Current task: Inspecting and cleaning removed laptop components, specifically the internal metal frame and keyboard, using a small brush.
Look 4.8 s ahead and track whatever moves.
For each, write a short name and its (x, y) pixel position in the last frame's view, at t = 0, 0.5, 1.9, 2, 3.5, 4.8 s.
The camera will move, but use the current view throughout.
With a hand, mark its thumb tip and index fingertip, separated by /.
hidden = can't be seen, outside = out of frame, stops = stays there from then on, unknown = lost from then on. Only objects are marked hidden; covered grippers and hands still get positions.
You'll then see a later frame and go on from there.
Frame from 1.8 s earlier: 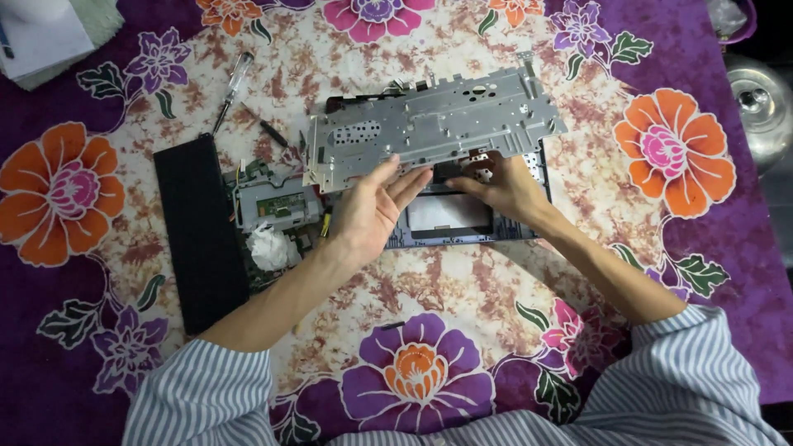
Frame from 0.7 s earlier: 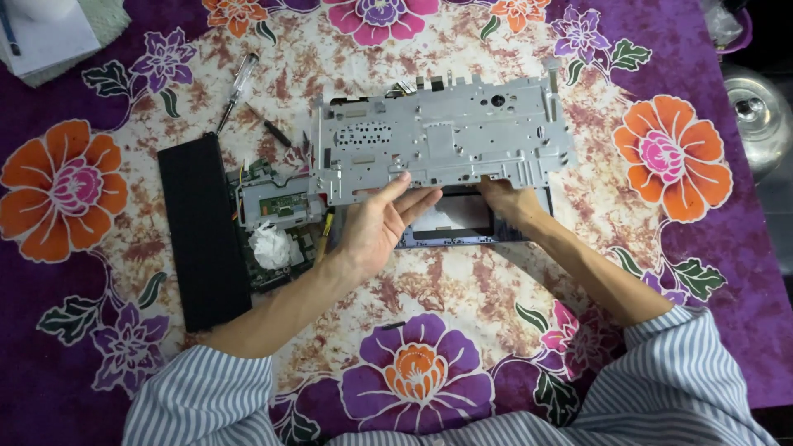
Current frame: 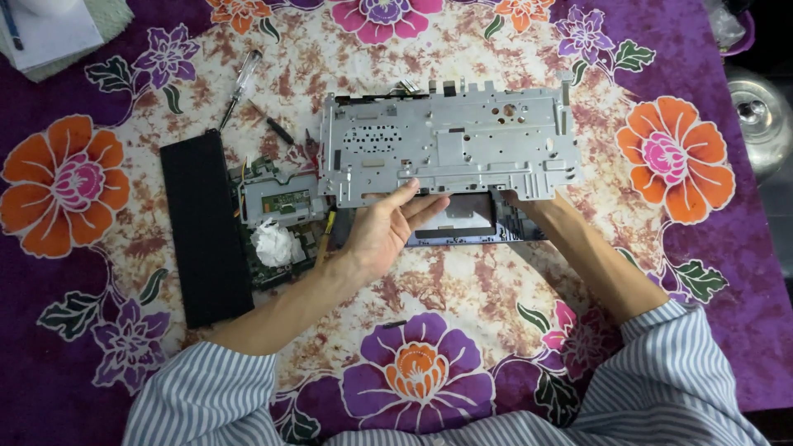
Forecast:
silver perforated metal plate: (449, 144) (444, 143) (447, 134) (456, 140) (441, 166) (440, 150)
left hand: (420, 184)/(406, 212) (418, 177)/(411, 195) (416, 173)/(409, 192) (423, 173)/(414, 190) (426, 198)/(435, 199) (410, 194)/(422, 192)
right hand: (484, 193)/(487, 203) (498, 258)/(500, 260) (481, 178)/(474, 173) (475, 171)/(473, 164) (453, 174)/(437, 144) (539, 155)/(542, 132)

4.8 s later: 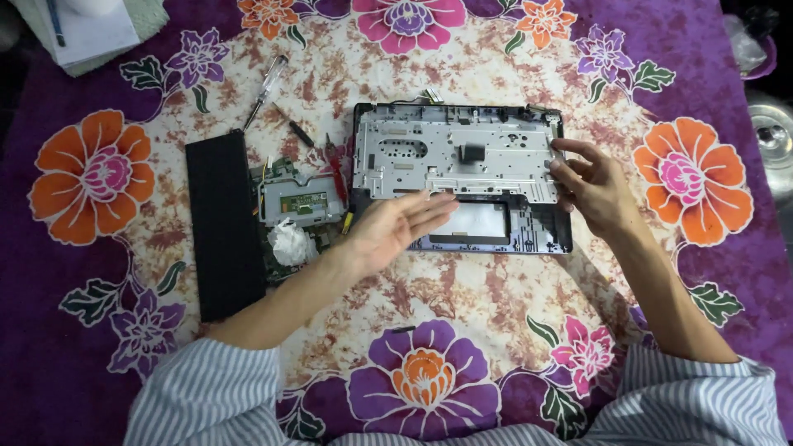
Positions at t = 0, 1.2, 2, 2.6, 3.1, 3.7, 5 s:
left hand: (425, 197)/(436, 196) (358, 175)/(352, 158) (357, 166)/(351, 153) (357, 167)/(353, 152) (361, 176)/(355, 158) (359, 182)/(355, 160) (357, 164)/(362, 135)
right hand: (553, 165)/(556, 143) (551, 166)/(555, 144) (562, 156)/(561, 138) (561, 155)/(560, 136) (557, 162)/(558, 139) (553, 172)/(556, 145) (574, 155)/(559, 137)

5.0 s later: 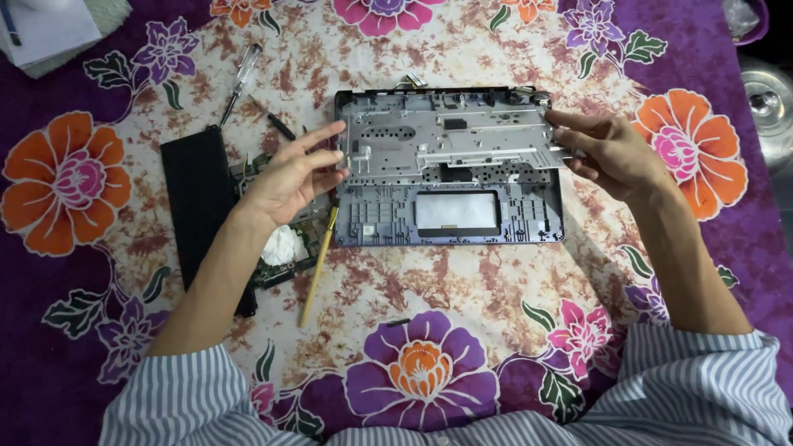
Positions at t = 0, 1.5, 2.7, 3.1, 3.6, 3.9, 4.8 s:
left hand: (338, 157)/(342, 125) (348, 188)/(347, 115) (353, 184)/(346, 148) (350, 181)/(346, 167) (352, 175)/(337, 142) (358, 178)/(352, 142) (338, 159)/(343, 143)
right hand: (562, 136)/(547, 117) (556, 145)/(546, 122) (546, 203)/(538, 142) (552, 188)/(542, 134) (552, 163)/(533, 124) (553, 161)/(538, 126) (558, 178)/(542, 140)

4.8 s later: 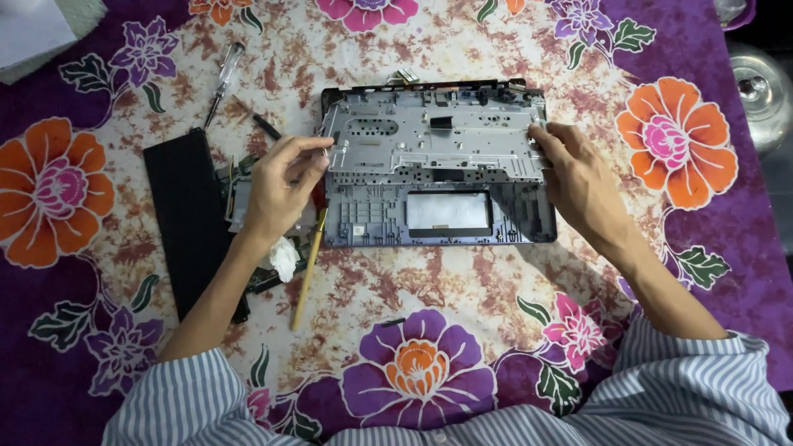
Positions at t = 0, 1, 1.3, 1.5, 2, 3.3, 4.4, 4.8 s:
left hand: (326, 158)/(331, 143) (346, 170)/(324, 108) (351, 171)/(319, 92) (352, 175)/(321, 93) (355, 185)/(327, 101) (355, 200)/(335, 109) (357, 115)/(332, 66) (452, 110)/(440, 85)
right hand: (550, 170)/(533, 132) (555, 150)/(528, 114) (556, 154)/(527, 116) (554, 157)/(524, 120) (541, 166)/(521, 128) (531, 177)/(528, 127) (537, 132)/(545, 120) (453, 294)/(425, 276)

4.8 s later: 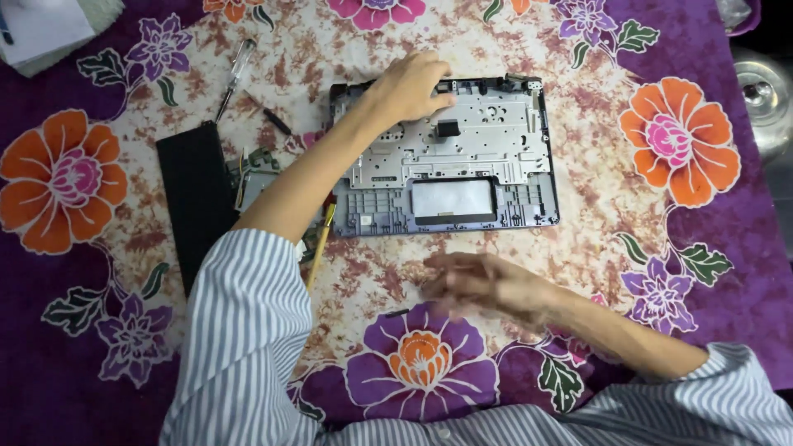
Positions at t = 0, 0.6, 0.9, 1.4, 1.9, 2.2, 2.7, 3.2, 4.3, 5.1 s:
silver perforated metal plate: (441, 142) (447, 139) (444, 129) (450, 135) (457, 151) (442, 147) (443, 152) (442, 156) (436, 153) (439, 149)
dark plastic laptop chassis: (442, 156) (450, 156) (452, 142) (471, 133) (464, 133) (446, 134) (445, 136) (445, 141) (435, 144) (444, 137)
left hand: (457, 104)/(445, 79) (456, 91)/(440, 96) (438, 72)/(412, 85) (407, 113)/(390, 134) (422, 215)/(427, 219) (432, 230)/(432, 226) (433, 230)/(428, 227) (431, 237)/(425, 235) (340, 214)/(340, 176) (345, 215)/(339, 196)
right hand: (454, 278)/(427, 262) (480, 210)/(461, 218) (495, 184)/(476, 186) (536, 101)/(528, 99) (469, 52)/(462, 51) (426, 59)/(417, 58) (418, 66)/(403, 63) (414, 71)/(401, 65) (539, 107)/(530, 77) (447, 188)/(444, 151)

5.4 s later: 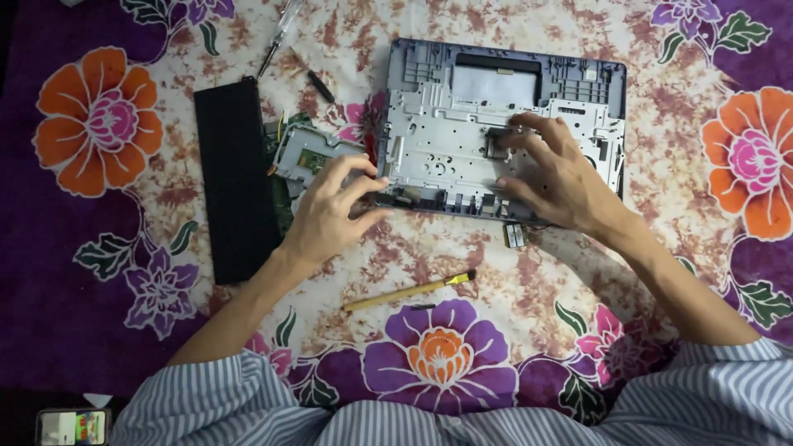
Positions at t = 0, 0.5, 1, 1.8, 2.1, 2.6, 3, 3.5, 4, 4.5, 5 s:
small wooden-handled brush: (411, 291) (411, 291) (411, 291) (411, 291) (411, 291) (411, 291) (411, 291) (411, 291) (411, 291) (411, 291) (394, 294)
left hand: (387, 206)/(382, 184) (388, 203)/(382, 187) (390, 200)/(382, 191) (393, 203)/(381, 189) (393, 207)/(378, 191) (370, 129)/(377, 102) (395, 146)/(395, 96) (395, 143)/(396, 98) (395, 144)/(396, 89) (397, 147)/(424, 141) (457, 172)/(451, 165)
right hand: (498, 184)/(504, 147) (531, 162)/(527, 137) (619, 112)/(592, 98) (618, 122)/(590, 105) (600, 129)/(586, 110) (604, 132)/(585, 111) (600, 138)/(582, 113) (601, 141)/(592, 105) (601, 151)/(595, 120) (588, 166)/(583, 127) (425, 296)/(422, 285)

